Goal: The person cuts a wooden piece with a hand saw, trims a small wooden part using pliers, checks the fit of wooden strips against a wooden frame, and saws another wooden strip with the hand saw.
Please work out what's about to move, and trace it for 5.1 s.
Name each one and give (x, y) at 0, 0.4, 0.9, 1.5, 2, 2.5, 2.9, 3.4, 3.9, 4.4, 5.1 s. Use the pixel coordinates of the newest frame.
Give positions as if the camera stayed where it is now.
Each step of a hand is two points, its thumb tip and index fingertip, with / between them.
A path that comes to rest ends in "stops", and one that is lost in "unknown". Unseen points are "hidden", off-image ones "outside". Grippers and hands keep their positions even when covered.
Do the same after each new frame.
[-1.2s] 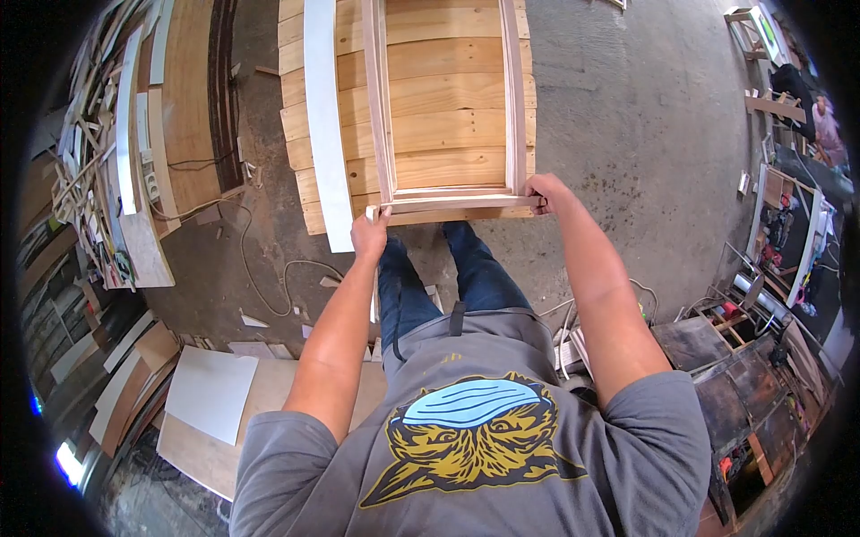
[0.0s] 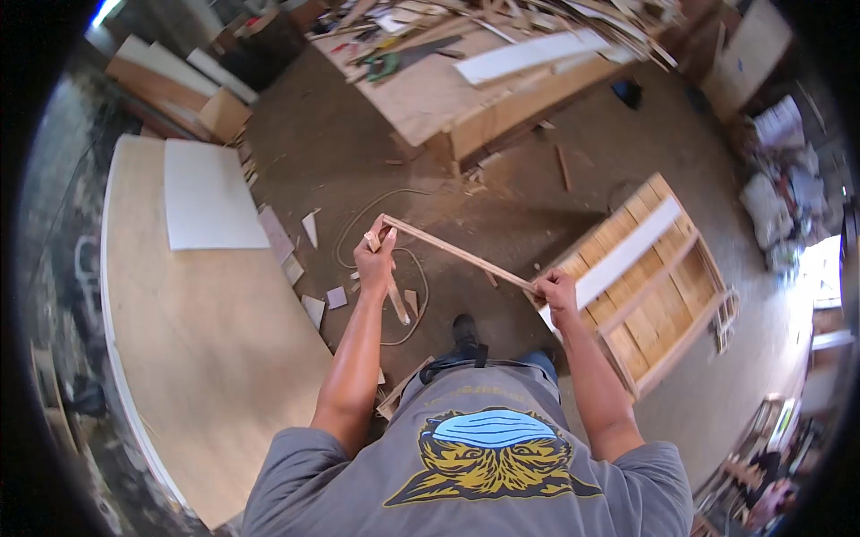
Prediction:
long thin wooden strip: (460, 254) (361, 231) (367, 104) (417, 73) (400, 58) (386, 69) (349, 68) (327, 64) (350, 58) (416, 94) (429, 97)
shorter wooden strip: (391, 285) (324, 281) (324, 139) (383, 47) (371, 62) stops
hand saw with green handle: (406, 58) (406, 58) (406, 58) (406, 58) (406, 58) (406, 58) (406, 58) (415, 56) (422, 61) (444, 128) (430, 130)
left hand: (393, 233)/(383, 217) (299, 231)/(290, 221) (327, 80)/(322, 78) (381, 31)/(377, 35) (409, 53)/(414, 53) (405, 79)/(403, 87) (378, 70)/(378, 75) (353, 58)/(355, 61) (376, 55)/(378, 58) (442, 109)/(445, 112) (448, 114)/(452, 114)
right hand: (537, 284)/(538, 285) (441, 238)/(443, 237) (426, 137)/(428, 137) (442, 97)/(443, 98) (424, 84)/(423, 85) (415, 91)/(414, 92) (391, 73)/(395, 75) (367, 66)/(377, 64) (383, 70)/(387, 68) (398, 122)/(399, 132) (395, 129)/(396, 138)

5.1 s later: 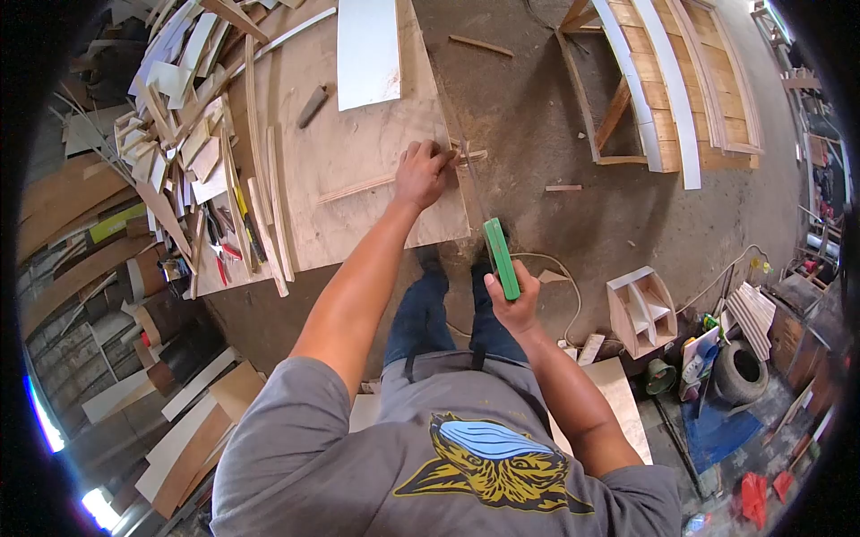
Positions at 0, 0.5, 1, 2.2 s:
hand saw with green handle: (485, 208) (472, 202) (468, 196) (474, 182)
left hand: (452, 163)/(451, 155) (428, 126)/(402, 115) unknown
right hand: (486, 275)/(501, 279) (473, 270)/(484, 278) (467, 267)/(478, 275) (475, 250)/(486, 256)

